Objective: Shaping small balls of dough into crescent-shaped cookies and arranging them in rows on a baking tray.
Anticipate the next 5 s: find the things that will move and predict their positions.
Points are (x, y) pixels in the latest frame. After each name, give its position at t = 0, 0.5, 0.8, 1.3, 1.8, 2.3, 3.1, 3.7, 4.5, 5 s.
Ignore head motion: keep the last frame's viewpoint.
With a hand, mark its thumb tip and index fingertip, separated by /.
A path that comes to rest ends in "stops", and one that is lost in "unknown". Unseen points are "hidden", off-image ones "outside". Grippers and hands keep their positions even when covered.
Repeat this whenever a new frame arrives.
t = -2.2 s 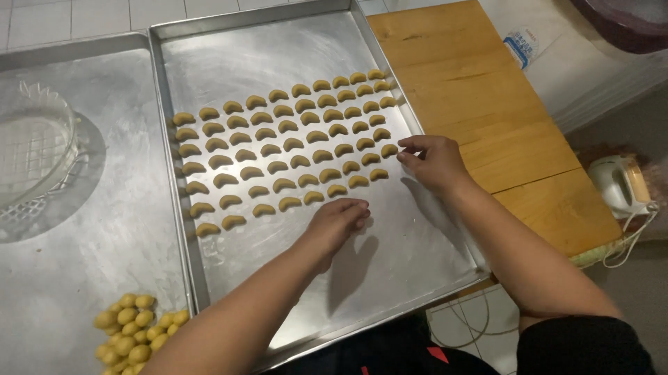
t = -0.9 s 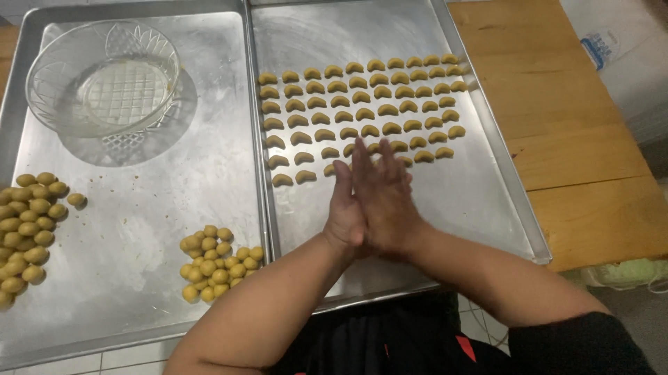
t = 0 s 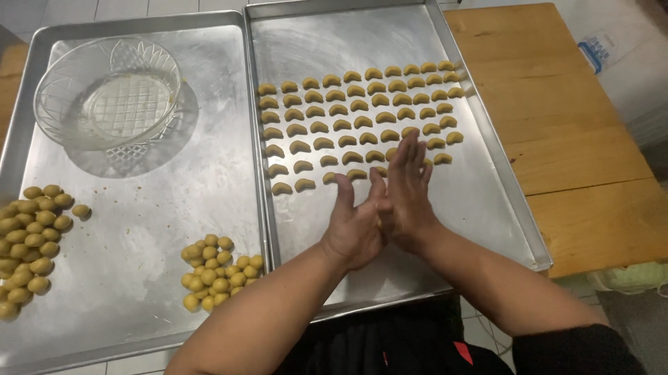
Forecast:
yellow dough piece: hidden hidden hidden hidden hidden (382, 214) (379, 221) (412, 224) (470, 107) (457, 105)
left hand: (324, 176)/(394, 166) (334, 177)/(399, 179) (340, 177)/(415, 175) (333, 201)/(391, 160) (343, 176)/(409, 157) (333, 181)/(387, 163) (327, 177)/(405, 166) (409, 167)/(410, 166) (451, 183)/(442, 181) (450, 184)/(444, 184)
right hand: (378, 208)/(406, 138) (361, 246)/(386, 157) (379, 201)/(414, 136) (356, 212)/(395, 154) (371, 247)/(389, 162) (389, 200)/(415, 134) (403, 204)/(395, 138) (414, 229)/(408, 217) (472, 107)/(470, 103) (472, 113)/(467, 110)

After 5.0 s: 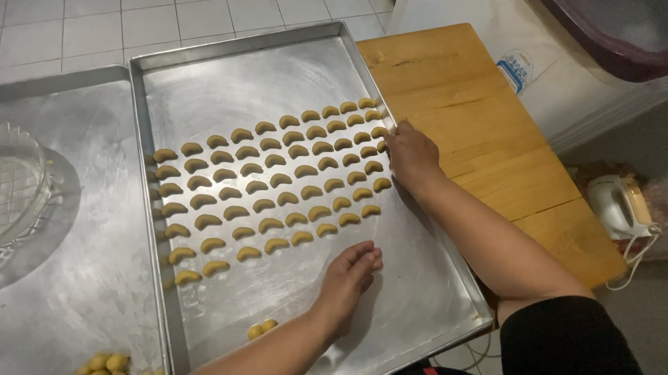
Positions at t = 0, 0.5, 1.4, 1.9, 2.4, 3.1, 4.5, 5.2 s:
yellow dough piece: (269, 325) (273, 316) (280, 296) hidden hidden hidden hidden (276, 326)
left hand: (374, 252)/(373, 243) (304, 252)/(312, 235) (225, 248)/(295, 241) (221, 259)/(295, 236) (228, 261)/(301, 236) (226, 276)/(302, 254) outside/(292, 237) (232, 267)/(306, 240)
right hand: (398, 153)/(394, 150) (349, 223)/(347, 204) (261, 341)/(258, 291) (243, 352)/(266, 242) outside/(253, 295) outside/(264, 292) outside/(280, 262) (250, 342)/(282, 248)

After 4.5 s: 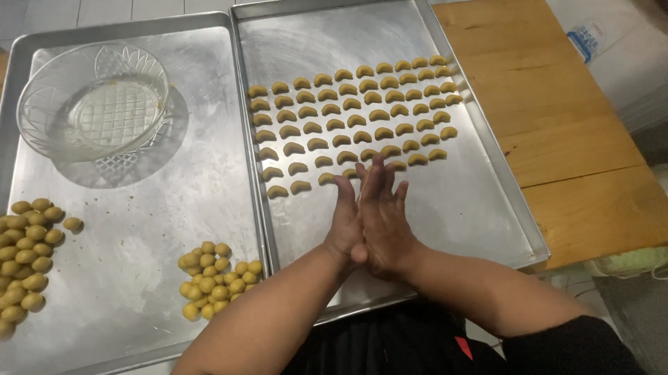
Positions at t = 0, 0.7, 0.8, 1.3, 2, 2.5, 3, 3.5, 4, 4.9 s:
yellow dough piece: hidden (365, 224) (367, 224) (376, 224) (415, 214) (457, 147) stops
yellow dough piece: hidden hidden hidden hidden (337, 241) (337, 241) (337, 241) (337, 241) (363, 227) hidden
left hand: (348, 217)/(390, 146) (334, 170)/(389, 162) (327, 168)/(393, 158) (330, 175)/(370, 161) (393, 179)/(398, 177) (431, 188)/(423, 186) (420, 183)/(415, 181) (385, 159)/(399, 177) (373, 154)/(399, 185) (356, 166)/(404, 164)
right hand: (358, 265)/(375, 169) (347, 231)/(375, 160) (355, 223)/(380, 147) (377, 232)/(375, 215) (412, 215)/(409, 204) (459, 148)/(459, 142) (466, 144)/(469, 132) (385, 242)/(379, 235) (360, 233)/(355, 218) (367, 281)/(378, 182)

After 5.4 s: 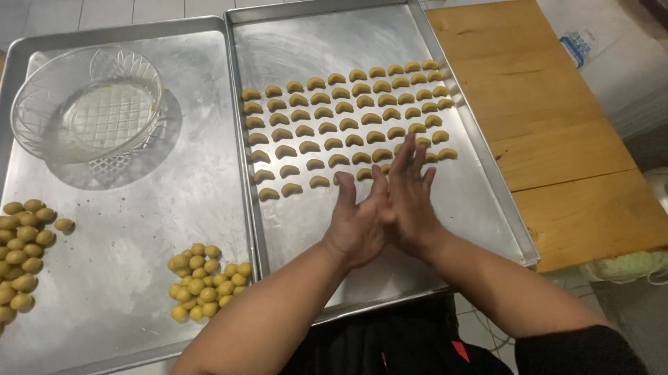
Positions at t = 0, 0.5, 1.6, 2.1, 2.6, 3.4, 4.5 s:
yellow dough piece: hidden hidden hidden (380, 219) (425, 217) (461, 119) (451, 115)
left hand: (322, 172)/(395, 160) (335, 178)/(387, 165) (337, 185)/(385, 157) (334, 178)/(398, 168) (406, 162)/(417, 167) (452, 170)/(440, 171) (425, 178)/(418, 179)
right hand: (378, 221)/(408, 144) (372, 237)/(400, 152) (374, 211)/(408, 142) (423, 202)/(411, 140) (423, 222)/(419, 208) (462, 119)/(464, 112) (419, 151)/(412, 133)

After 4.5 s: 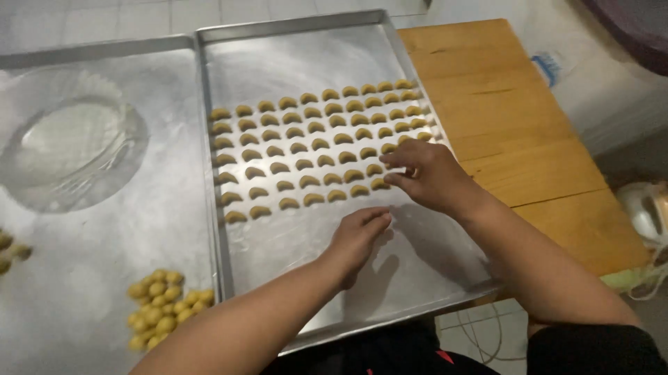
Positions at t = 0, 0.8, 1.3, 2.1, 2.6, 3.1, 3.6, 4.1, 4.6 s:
handful of yellow dough balls: hidden hidden (131, 294) (163, 287) (261, 250) (316, 261) stops
left hand: (389, 208)/(386, 206) (100, 281)/(134, 250) (32, 300)/(51, 270) (55, 294)/(77, 266) (185, 272)/(206, 248) (290, 237)/(302, 220) (292, 187)/(359, 181) (261, 196)/(327, 191) (271, 238)/(345, 185)
right hand: (385, 179)/(378, 160) (244, 289)/(233, 285) (117, 343)/(91, 280) (150, 326)/(142, 300) (240, 287)/(243, 261) (334, 252)/(327, 241) (319, 261)/(300, 177) (292, 312)/(302, 210) (308, 239)/(348, 167)

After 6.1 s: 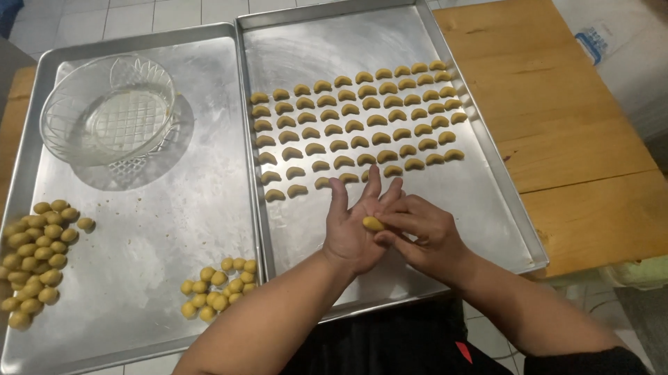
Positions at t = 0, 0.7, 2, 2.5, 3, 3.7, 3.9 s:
yellow dough piece: (373, 223) (476, 185) (479, 117) (459, 124) stops
left hand: (325, 180)/(377, 163) (424, 164)/(436, 164) (444, 172)/(441, 172) (384, 167)/(389, 166) (342, 159)/(398, 163) (323, 147)/(403, 140) (336, 156)/(396, 152)
right hand: (373, 234)/(371, 217) (442, 210)/(440, 197) (474, 147)/(473, 136) (372, 251)/(368, 243) (381, 209)/(370, 170) (370, 220)/(388, 137) (348, 271)/(366, 165)

